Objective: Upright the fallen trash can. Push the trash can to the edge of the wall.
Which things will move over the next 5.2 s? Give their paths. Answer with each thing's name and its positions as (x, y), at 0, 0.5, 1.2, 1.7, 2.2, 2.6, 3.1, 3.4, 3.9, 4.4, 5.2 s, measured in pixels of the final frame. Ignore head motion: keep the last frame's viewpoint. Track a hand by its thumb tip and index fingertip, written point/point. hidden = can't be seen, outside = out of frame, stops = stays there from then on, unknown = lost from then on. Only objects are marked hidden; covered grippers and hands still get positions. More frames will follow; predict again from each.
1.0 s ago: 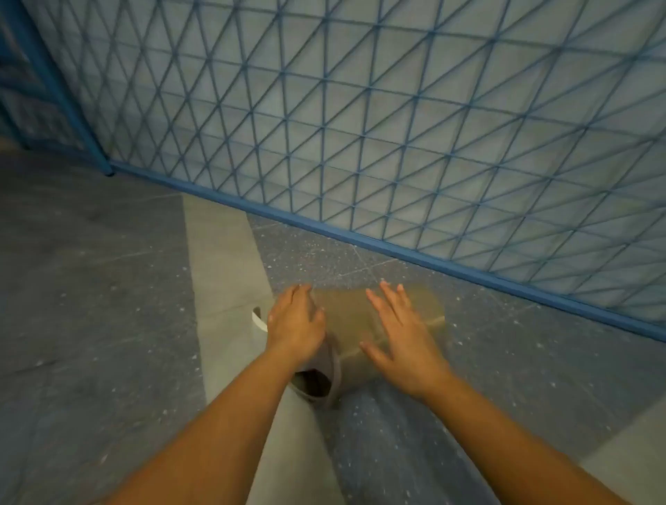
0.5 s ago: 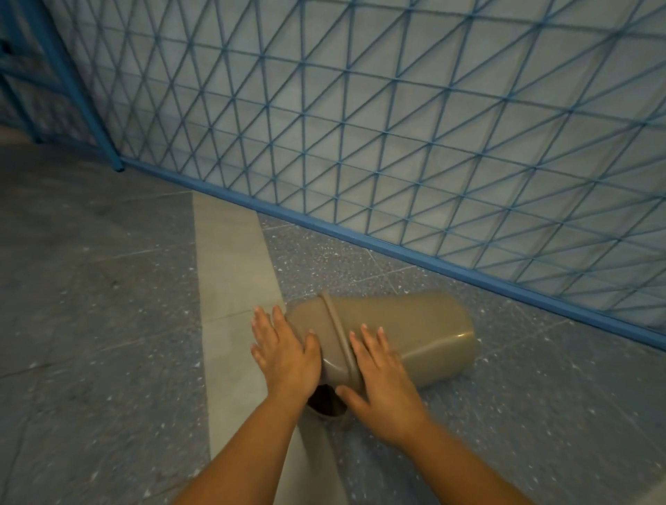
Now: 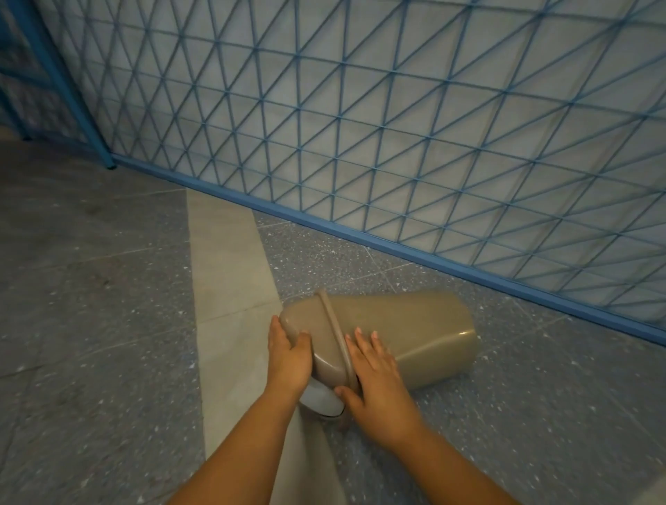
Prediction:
brown trash can with white swing lid: (377, 344) (394, 333) (493, 318) (515, 320) (506, 329) (512, 337) (528, 337) (528, 317) (547, 286) (548, 275) (542, 271)
left hand: (305, 331)/(277, 315) (336, 299)/(310, 271) (585, 318)/(595, 261) (618, 313)/(618, 268) (426, 298)/(437, 312) (438, 320)/(448, 321) (455, 316)/(455, 314) (460, 294)/(457, 294) (488, 263)/(484, 264) (492, 251)/(489, 254) (487, 250)/(487, 252)
right hand: (336, 382)/(349, 327) (355, 364)/(379, 311) (537, 369)/(553, 340) (564, 369)/(557, 347) (573, 374)/(562, 354) (590, 381)/(572, 368) (613, 379)/(598, 365) (609, 352)/(597, 341) (622, 310)/(609, 305) (615, 296)/(605, 294) (613, 290)/(603, 291)

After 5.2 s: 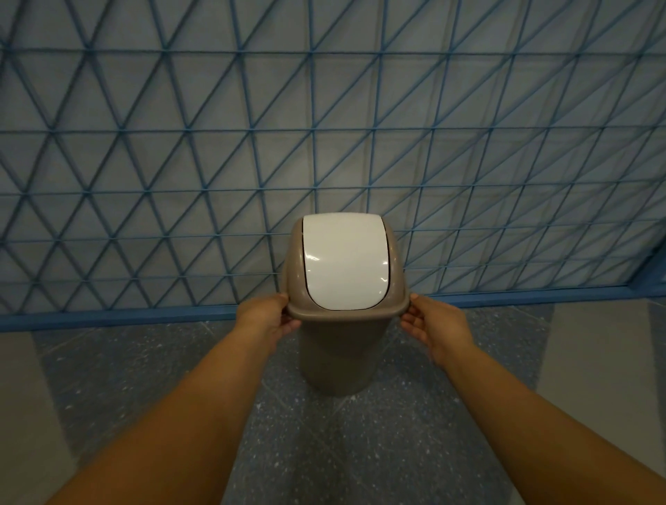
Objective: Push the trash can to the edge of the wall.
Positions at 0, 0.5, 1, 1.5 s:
left hand: (290, 296)/(294, 296) (290, 295)/(295, 295) (289, 298)/(294, 298) (307, 294)/(301, 279)
right hand: (409, 294)/(403, 297) (410, 293)/(404, 296) (412, 293)/(407, 293) (387, 285)/(389, 266)

